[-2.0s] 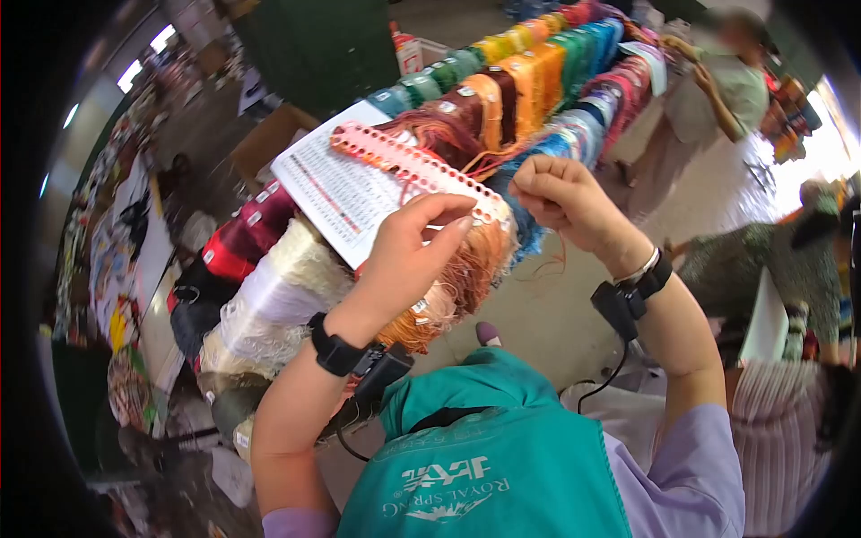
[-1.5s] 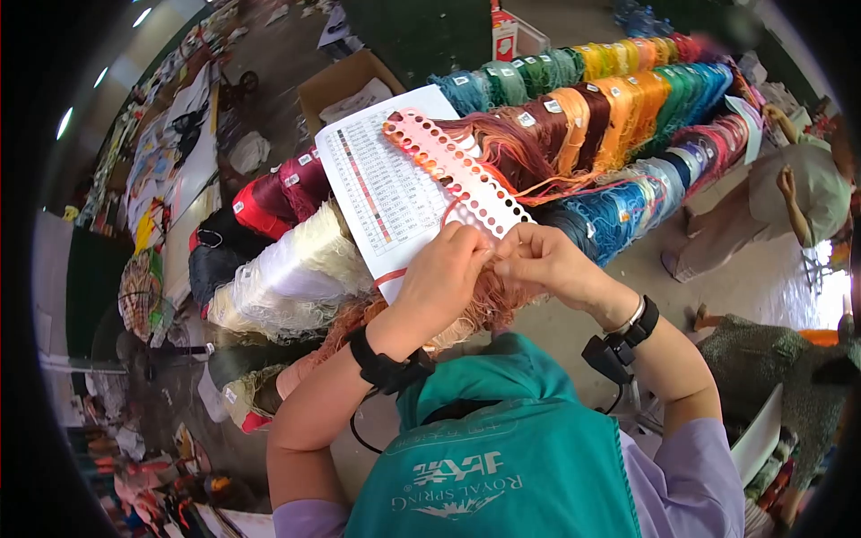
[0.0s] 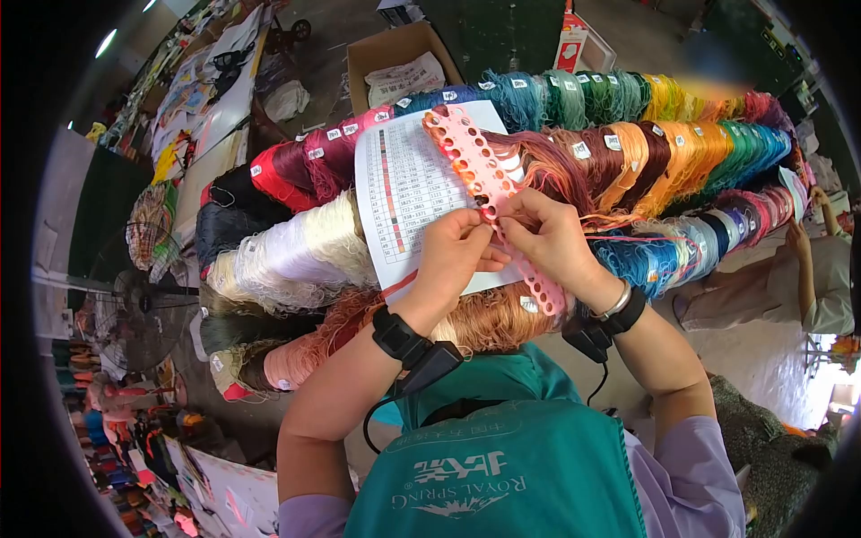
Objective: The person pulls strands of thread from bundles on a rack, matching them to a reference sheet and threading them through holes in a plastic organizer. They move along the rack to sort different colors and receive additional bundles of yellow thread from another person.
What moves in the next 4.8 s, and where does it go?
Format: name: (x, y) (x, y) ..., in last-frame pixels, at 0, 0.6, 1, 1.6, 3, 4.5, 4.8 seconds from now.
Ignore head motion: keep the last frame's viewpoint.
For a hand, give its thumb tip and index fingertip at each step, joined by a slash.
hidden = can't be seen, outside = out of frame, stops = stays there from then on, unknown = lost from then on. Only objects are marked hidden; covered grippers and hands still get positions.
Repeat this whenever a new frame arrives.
pink plastic thread organizer: (494, 204) (490, 204) (490, 205) (489, 207) (478, 191) (792, 87) (471, 265)
printed color reference sheet: (424, 195) (424, 195) (424, 195) (424, 195) (424, 195) (399, 248) (402, 307)
coral red thread strand: (492, 239) (482, 228) (479, 235) (469, 247) (430, 269) hidden hidden
left hand: (489, 225)/(496, 225) (473, 229)/(483, 230) (467, 237)/(472, 238) (487, 246)/(497, 256) (299, 291)/(293, 277) (330, 283)/(355, 265) (352, 348)/(368, 323)
right hand: (506, 223)/(508, 216) (502, 228)/(506, 215) (499, 230)/(505, 215) (490, 234)/(504, 215) (501, 254)/(512, 210) (749, 156)/(749, 127) (470, 323)/(502, 268)

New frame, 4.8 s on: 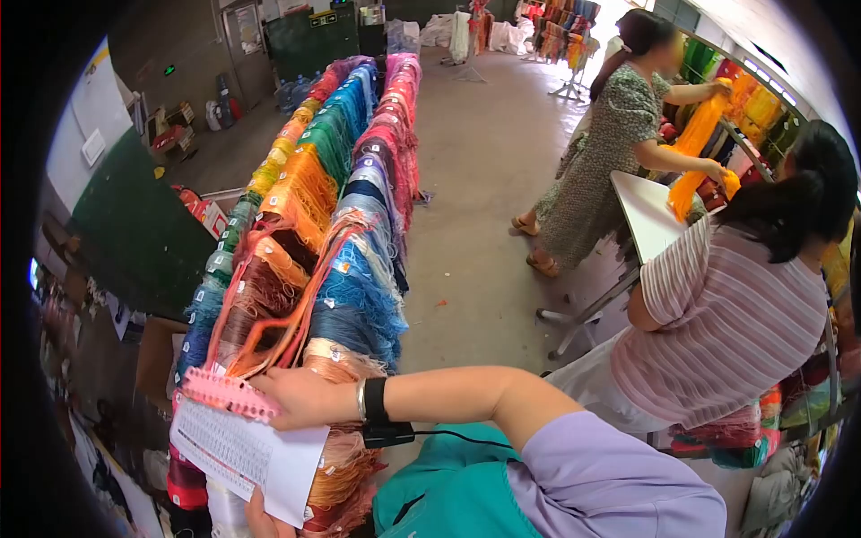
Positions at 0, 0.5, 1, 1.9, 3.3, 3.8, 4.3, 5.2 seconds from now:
pink plastic thread organizer: (235, 398) (232, 410) (234, 421) (226, 419) (223, 419) (224, 421) (225, 421) (222, 403)
printed color reference sheet: (252, 451) (252, 451) (221, 462) (229, 464) (232, 469) (233, 470) (233, 469) (233, 461)
left hand: (271, 497)/(274, 484) (257, 486)/(256, 470) (245, 504)/(241, 488) (235, 496)/(239, 480) (251, 506)/(242, 487) (246, 500)/(244, 484) stops
right hand: (277, 419)/(256, 383) (287, 423)/(260, 387) (258, 427)/(228, 394) (273, 431)/(241, 399) (274, 433)/(251, 419) (274, 433)/(251, 419) (274, 430)/(249, 415) (279, 427)/(253, 405)

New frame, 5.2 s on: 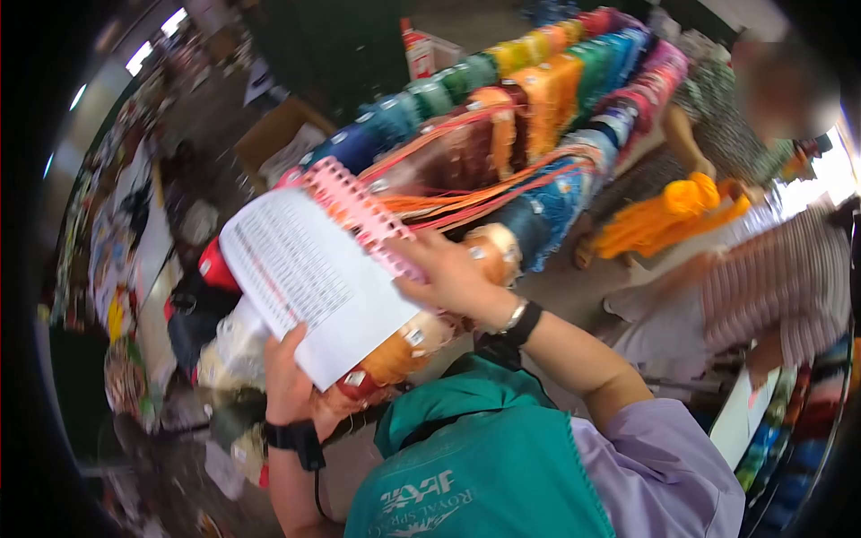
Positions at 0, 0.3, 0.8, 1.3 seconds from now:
pink plastic thread organizer: (366, 219) (380, 222) (386, 228) (431, 271)
right hand: (405, 282)/(393, 243) (408, 285)/(397, 246) (412, 289)/(404, 250) (514, 353)/(525, 320)

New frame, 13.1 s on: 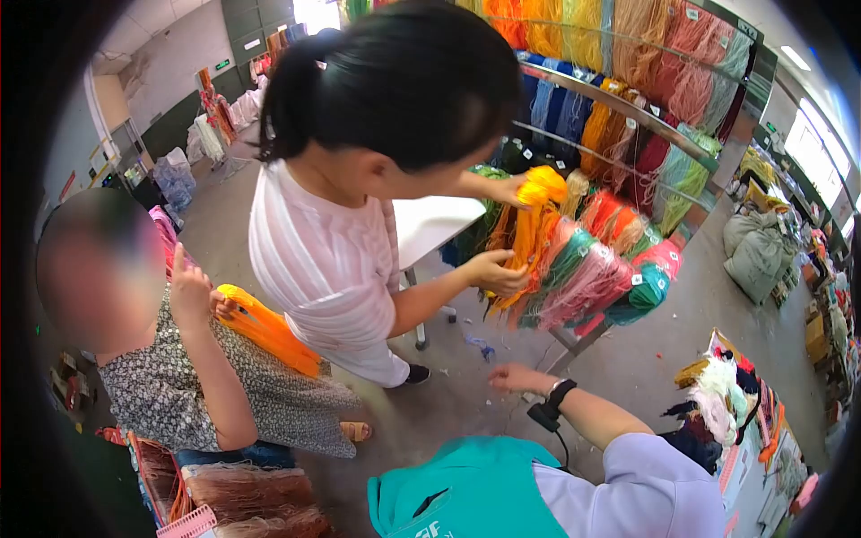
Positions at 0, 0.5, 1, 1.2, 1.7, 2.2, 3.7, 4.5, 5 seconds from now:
pink plastic thread organizer: (188, 525) (188, 525) (188, 525) (188, 525) (188, 525) (163, 516) (141, 487) (147, 494) (147, 493)
printed color reference sheet: hidden outside outside outside outside outside (164, 514) stops

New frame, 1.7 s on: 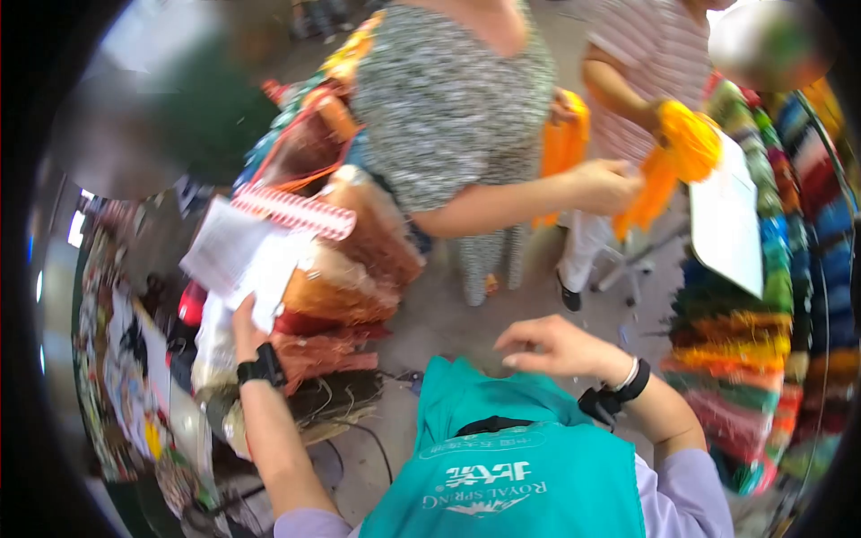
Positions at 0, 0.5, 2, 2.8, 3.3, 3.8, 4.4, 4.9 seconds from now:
pink plastic thread organizer: (296, 213) (269, 205) (273, 162) (273, 171) (273, 170) (271, 169) (274, 151) (295, 102)
printed color reference sheet: (245, 258) (245, 258) (266, 199) (267, 205) (267, 205) (265, 201) (253, 195) (263, 163)
left hand: (251, 294)/(254, 286) (243, 289)/(256, 281) (260, 225)/(268, 219) (253, 229)/(264, 221) (252, 228)/(261, 220) (258, 221)/(258, 214) (254, 212)/(253, 206) (259, 189)/(257, 185)
right hand: (514, 357)/(507, 343) (302, 223)/(293, 191) (310, 170)/(293, 149) (307, 181)/(291, 161) (308, 179)/(292, 159) (309, 178)/(290, 156) (315, 165)/(294, 139) (331, 127)/(314, 95)

